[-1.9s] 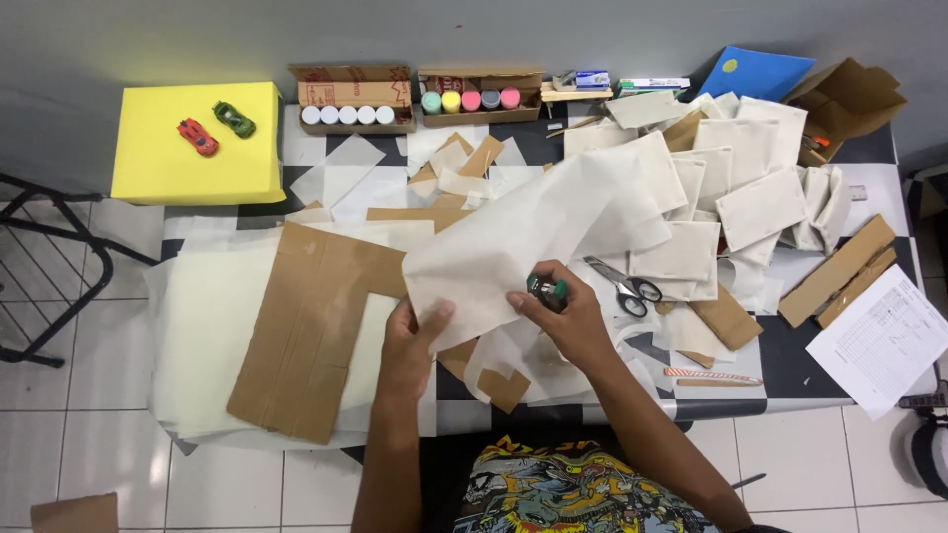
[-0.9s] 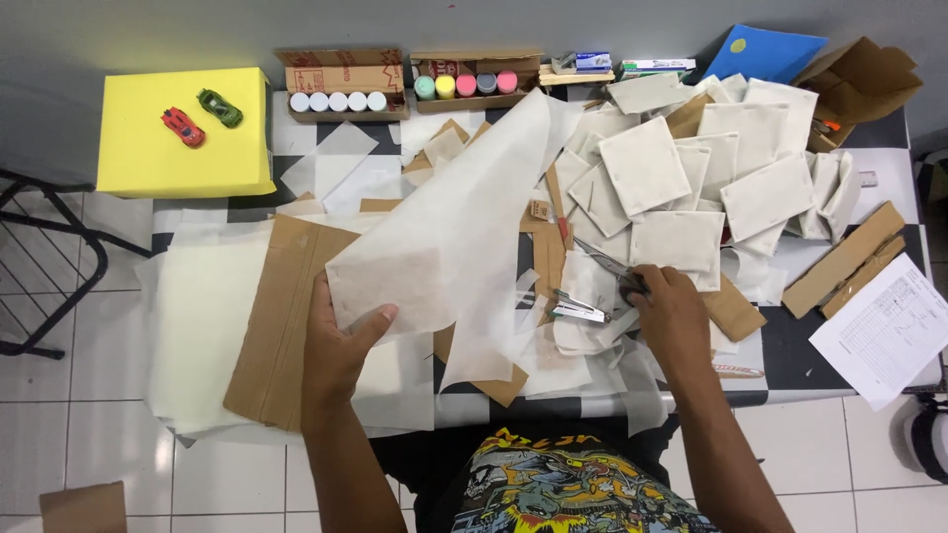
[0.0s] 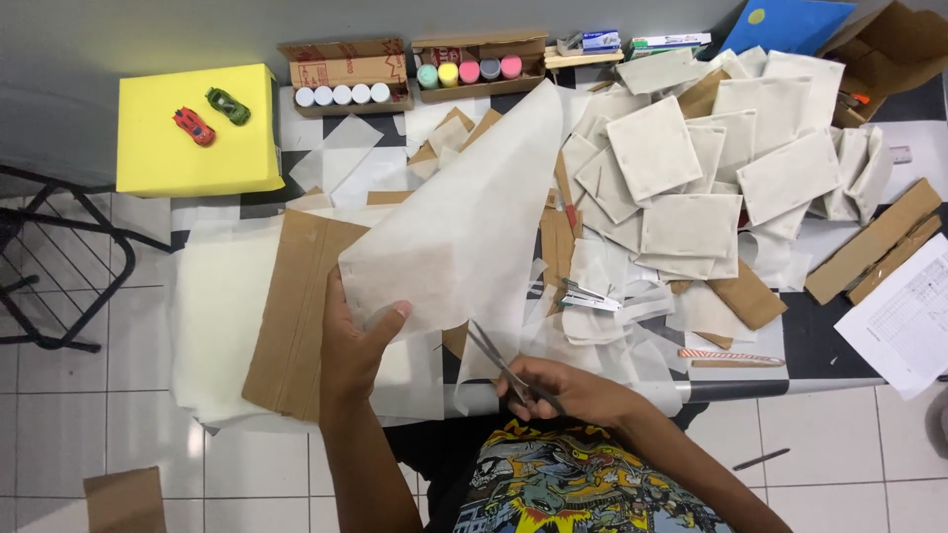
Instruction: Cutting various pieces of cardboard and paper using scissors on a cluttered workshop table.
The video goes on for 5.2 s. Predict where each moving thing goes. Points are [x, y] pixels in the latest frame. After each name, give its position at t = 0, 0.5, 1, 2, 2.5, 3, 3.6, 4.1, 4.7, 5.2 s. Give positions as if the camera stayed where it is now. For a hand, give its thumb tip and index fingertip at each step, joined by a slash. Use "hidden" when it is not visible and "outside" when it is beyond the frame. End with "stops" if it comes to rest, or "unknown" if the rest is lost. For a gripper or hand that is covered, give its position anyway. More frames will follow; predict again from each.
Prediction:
black-handled scissors: [511, 376] [502, 336] [502, 327] [525, 314] [561, 321] [570, 312] [574, 327] [571, 329] [573, 302] [636, 212]
thin white sheet: [477, 219] [484, 217] [484, 211] [503, 214] [506, 221] [516, 238] [517, 249] [499, 262] [498, 260] [529, 193]
small cardboard rectangle with white covering: [401, 289] [411, 286] [418, 285] [450, 300] [444, 324] [464, 352] [464, 381] [461, 386] [470, 358] [501, 268]
left hand: [411, 309]/[358, 254] [424, 305]/[371, 251] [424, 303]/[372, 255] [455, 322]/[409, 258] [441, 340]/[412, 277] [443, 349]/[430, 311] [444, 336]/[414, 292] [440, 340]/[396, 275] [455, 318]/[409, 250] [495, 224]/[433, 125]
right hand: [536, 411]/[503, 391] [523, 367]/[484, 352] [516, 362]/[489, 342] [528, 341]/[507, 325] [590, 353]/[555, 333] [600, 344]/[561, 322] [613, 357]/[573, 336] [610, 360]/[574, 338] [616, 335]/[579, 311] [676, 254]/[640, 222]

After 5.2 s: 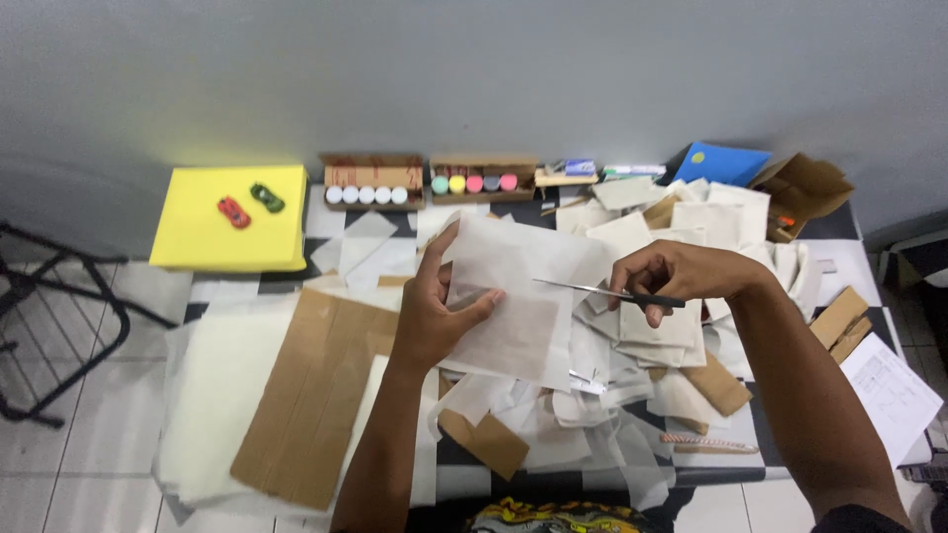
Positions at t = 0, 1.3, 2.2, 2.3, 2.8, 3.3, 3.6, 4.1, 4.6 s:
black-handled scissors: [610, 293] [602, 281] [590, 291] [590, 293] [583, 291] [581, 294] stops
small cardboard rectangle with white covering: [502, 335] [522, 341] [522, 349] [524, 349] [530, 347] [536, 351] [540, 354] stops
left hand: [499, 297]/[452, 219] [527, 302]/[474, 207] [535, 313]/[484, 218] [535, 313]/[484, 218] [534, 313]/[485, 219] [541, 318]/[494, 223] [545, 328]/[499, 231] [540, 328]/[498, 240] [546, 330]/[508, 242]
right hand: [645, 330]/[615, 304] [635, 317]/[606, 292] [621, 328]/[596, 301] [622, 329]/[595, 302] [614, 328]/[588, 303] [609, 331]/[583, 306] stops

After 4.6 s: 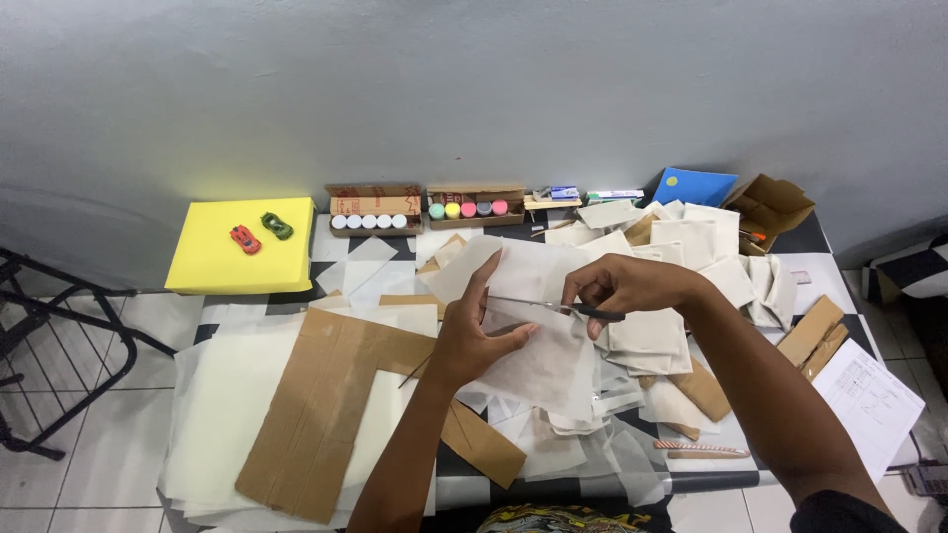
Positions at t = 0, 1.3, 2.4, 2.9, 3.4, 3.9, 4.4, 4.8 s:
black-handled scissors: [563, 308] [537, 359] [539, 357] [511, 368] [510, 379] stops
green and silver stapler: hidden hidden hidden hidden [562, 396] [560, 377] [563, 357] [569, 337]
thin white sheet: [526, 278] [501, 250] stops
small cardboard rectangle with white covering: [532, 357] [461, 342] [457, 324] [442, 318] [451, 311] [471, 306] [458, 312] [489, 314]
left hand: [531, 332]/[495, 254] [449, 340]/[436, 326] [467, 348]/[448, 338] [452, 343]/[439, 331] [461, 346]/[435, 328] [480, 343]/[451, 323] [473, 346]/[436, 324] [494, 352]/[461, 318]
right hand: [585, 338]/[566, 317] [549, 397]/[547, 377] [539, 395]/[555, 355] [509, 402]/[516, 369] [569, 407]/[569, 391] [567, 391]/[570, 371] [558, 374]/[566, 349] [554, 341]/[554, 333]

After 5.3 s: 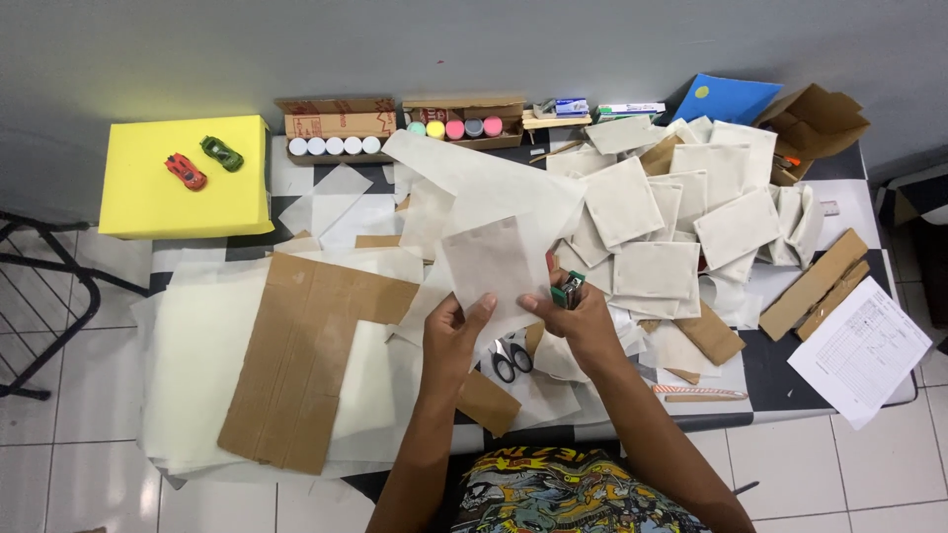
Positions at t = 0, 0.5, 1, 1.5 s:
small cardboard rectangle with white covering: [492, 272] [483, 277] [483, 297] [482, 293]
left hand: [494, 297]/[487, 287] [495, 290]/[482, 282] [475, 262]/[458, 256] [510, 300]/[490, 278]
right hand: [523, 303]/[538, 297] [518, 319]/[532, 308] [521, 321]/[533, 307] [517, 316]/[555, 325]

